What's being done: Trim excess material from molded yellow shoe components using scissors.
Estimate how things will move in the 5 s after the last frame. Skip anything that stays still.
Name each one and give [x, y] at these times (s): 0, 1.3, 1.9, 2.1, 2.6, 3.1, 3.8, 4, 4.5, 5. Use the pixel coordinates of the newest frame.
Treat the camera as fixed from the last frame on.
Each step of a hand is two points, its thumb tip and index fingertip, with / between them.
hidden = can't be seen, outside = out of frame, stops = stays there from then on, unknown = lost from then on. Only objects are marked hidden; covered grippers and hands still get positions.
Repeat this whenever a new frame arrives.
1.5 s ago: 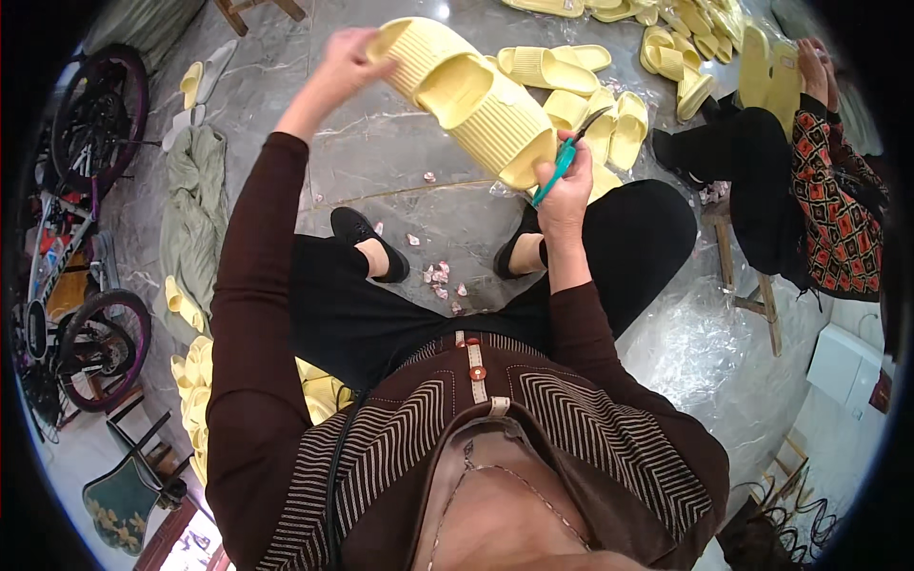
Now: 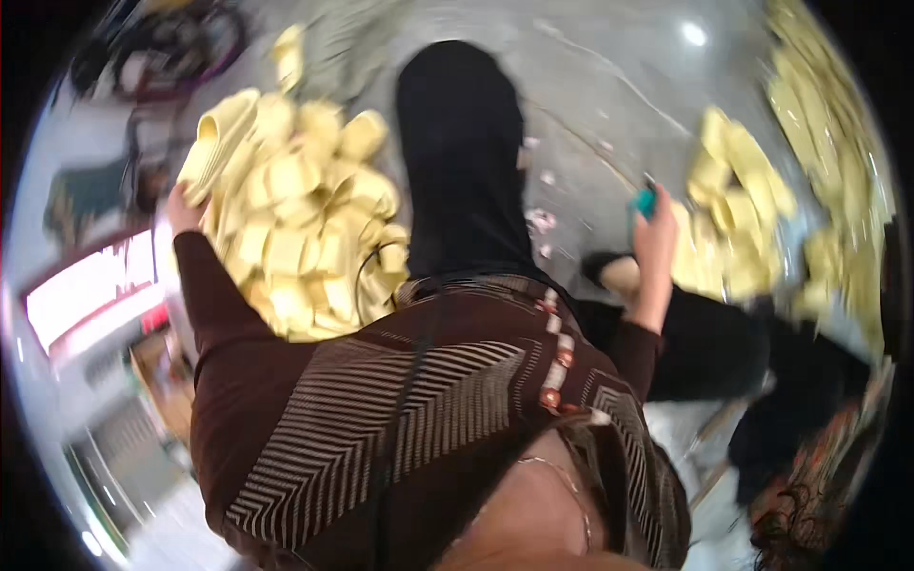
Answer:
teal-handled scissors: [646, 198] [602, 195] [707, 198] [689, 185] [696, 188] [655, 162] [576, 205] [580, 207] [581, 195] [635, 177]
yellow slipper: [710, 154] [710, 154] [710, 154] [710, 154] [711, 144] [650, 102] [552, 167] [552, 169] [554, 173] [582, 155]
yellow slipper: [735, 214] [735, 214] [735, 214] [735, 214] [735, 214] [696, 140] [616, 147] stops
left hand: [199, 197]/[181, 185] outside unknown
right hand: [637, 206]/[654, 182] [605, 207]/[616, 205] [697, 185]/[703, 193] [689, 173]/[692, 178] [694, 175]/[700, 182] [661, 155]/[677, 164] [568, 202]/[568, 196] [572, 206]/[572, 199] [576, 198]/[578, 192] [623, 164]/[629, 164]

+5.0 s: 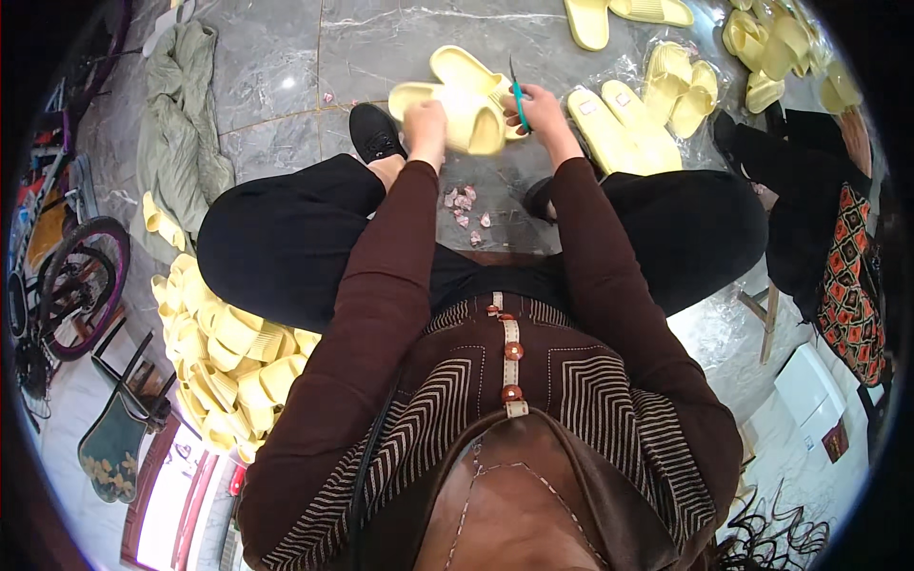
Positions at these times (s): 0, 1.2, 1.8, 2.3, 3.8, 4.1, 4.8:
teal-handled scissors: [517, 98] outside outside outside [579, 10] [569, 6] outside
yellow slipper: [451, 117] [536, 15] [554, 12] outside hidden hidden hidden
yellow slipper: [468, 77] [490, 98] [457, 63] outside hidden hidden hidden
yellow slipper: [587, 20] [587, 20] [587, 20] [587, 20] [567, 9] [585, 15] [473, 10]
left hand: [423, 105]/[426, 108] [483, 105]/[486, 101] [461, 27]/[477, 21] outside [211, 404]/[200, 414] [268, 421]/[258, 444] [161, 391]/[161, 378]
right hand: [496, 96]/[503, 89] outside [611, 5]/outside outside [574, 11]/[576, 3] outside [519, 3]/outside

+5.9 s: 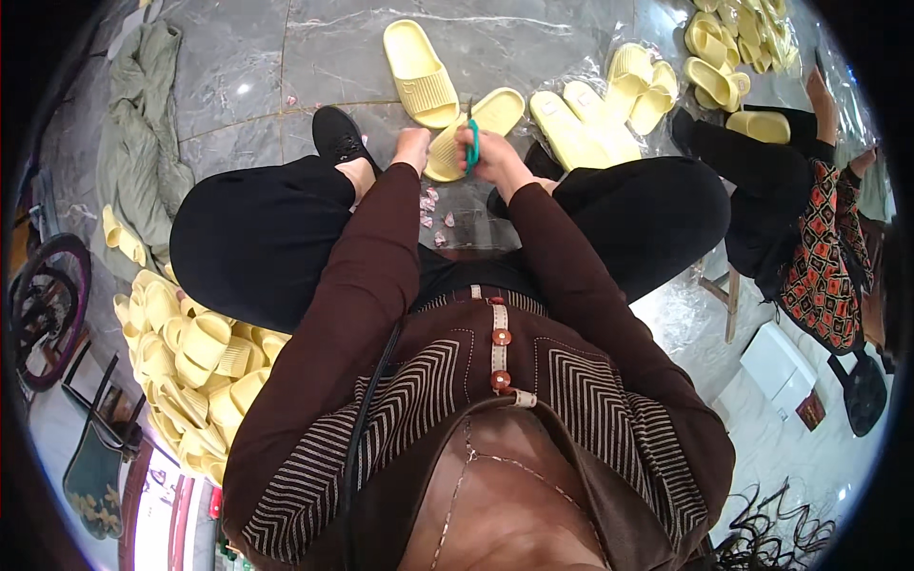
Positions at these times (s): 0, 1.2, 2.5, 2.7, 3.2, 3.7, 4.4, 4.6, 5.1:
teal-handled scissors: [471, 138] [463, 138] [498, 83] [481, 45] outside outside [625, 13] [633, 7] [612, 24]
yellow slipper: [477, 131] [472, 132] [465, 118] [463, 76] [489, 23] [477, 14] outside outside [545, 11]
yellow slipper: [421, 73] [421, 73] [421, 73] [421, 73] [405, 77] [417, 75] [433, 17] [430, 21] [443, 33]
left hand: [426, 132]/[426, 131] [427, 131]/[427, 129] [440, 107]/[442, 111] [481, 83]/[479, 79] [403, 107]/[408, 105] [391, 80]/[392, 78] [353, 19]/[379, 22] [332, 22]/[376, 16] [357, 20]/[393, 27]
right hand: [457, 131]/[456, 136] [456, 119]/[444, 128] [484, 87]/[499, 77] [476, 52]/[479, 26] outside outside [608, 2]/outside [613, 4]/outside [591, 20]/outside

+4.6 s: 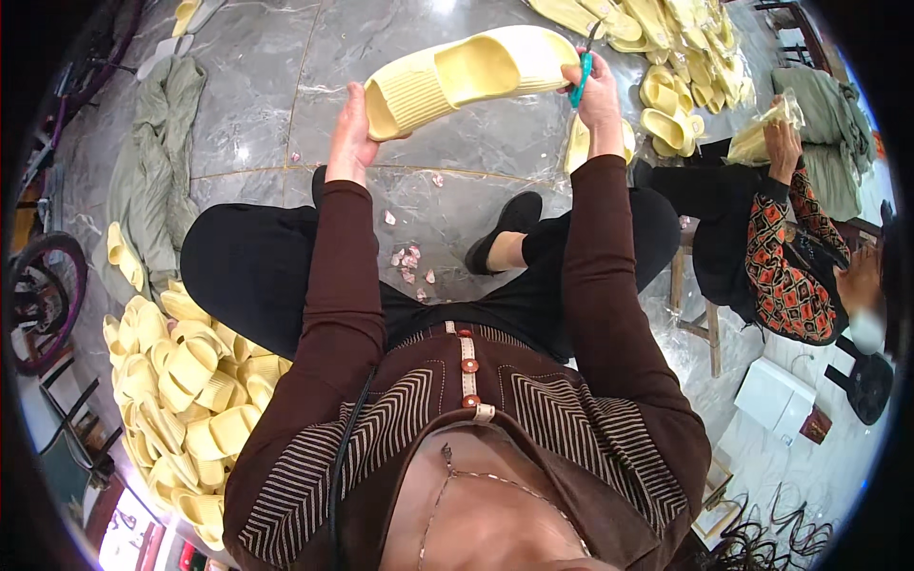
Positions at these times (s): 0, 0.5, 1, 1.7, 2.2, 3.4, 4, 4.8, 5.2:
teal-handled scissors: [584, 69] [568, 86] [506, 109] [587, 191] [555, 181] [507, 118] [589, 97] [702, 98] [672, 91]
yellow slipper: [520, 61] [513, 79] [398, 60] hidden hidden hidden hidden hidden hidden
yellow slipper: [424, 87] [434, 97] [339, 58] hidden hidden hidden hidden hidden hidden
pair of yellow slippers in clear plastic bag: [603, 144] [603, 144] [603, 144] [603, 144] [603, 144] [566, 128] [486, 112] [525, 119] [548, 123]
left hand: [351, 82]/[384, 83] [370, 82]/[396, 93] [321, 38]/[313, 40] [130, 335]/[124, 330] [126, 377]/[135, 370] [393, 44]/[396, 36] [399, 71]/[396, 62] [391, 129]/[396, 142] [410, 187]/[408, 184]
right hand: [567, 68]/[575, 52] [550, 84]/[555, 66] [502, 107]/[507, 105] [584, 193]/[587, 197] [553, 182]/[553, 185] [504, 122]/[519, 118] [575, 100]/[578, 70] [696, 112]/[676, 57] [687, 92]/[660, 48]

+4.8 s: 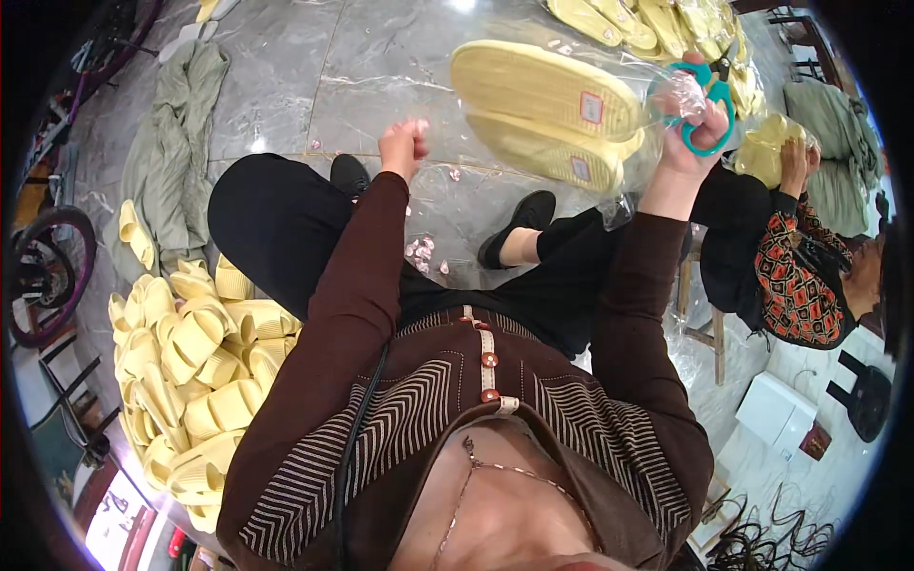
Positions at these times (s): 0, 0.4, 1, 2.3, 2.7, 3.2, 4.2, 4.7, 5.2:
teal-handled scissors: [710, 94] [683, 89] [681, 84] [641, 65] [602, 75] [605, 70] [536, 153] [563, 152] [520, 155]
pair of yellow slippers in clear plastic bag: [547, 111] [567, 119] [523, 109] [567, 87] [518, 85] [501, 94] [469, 168] [471, 161] [472, 153]
left hand: [414, 119]/[419, 132] [429, 178]/[427, 176] [429, 61]/[437, 55] [471, 54]/[479, 48] [452, 22]/[453, 21] [436, 18]/[440, 17] [407, 181]/[409, 186] [398, 166]/[400, 168] [418, 152]/[418, 152]
right hand: [705, 106]/[686, 57] [697, 90]/[673, 50] [670, 95]/[665, 66] [635, 67]/[637, 40] [608, 82]/[617, 60] [605, 75]/[615, 59] [524, 143]/[526, 151] [560, 141]/[557, 146] [509, 152]/[516, 151]

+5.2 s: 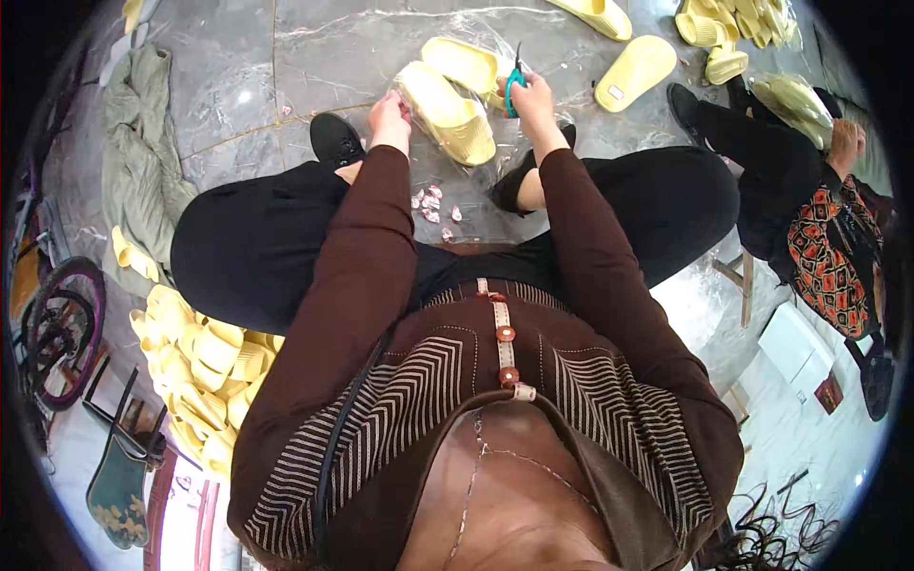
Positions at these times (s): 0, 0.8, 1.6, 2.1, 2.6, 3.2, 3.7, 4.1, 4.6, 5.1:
teal-handled scissors: [514, 81] [493, 53] [633, 43] [521, 56] [587, 15] [651, 19] [623, 32] [635, 23] [620, 18] outside
pair of yellow slippers in clear plastic bag: [454, 97] [472, 81] [558, 66] [479, 112] [453, 64] [524, 76] [531, 118] [527, 118] [551, 108] [510, 104]
left hand: [392, 95]/[392, 94] [432, 41]/[434, 41] [430, 160]/[425, 152] [448, 63]/[436, 24] [253, 49]/[274, 38] [261, 53]/[258, 40] outside outside [551, 20]/outside outside
right hand: [500, 80]/[509, 76] [480, 57]/[507, 28] [599, 44]/[615, 10] [498, 69]/[512, 24] [577, 11]/outside [620, 24]/outside [591, 48]/outside [599, 39]/outside [585, 20]/outside [548, 4]/outside

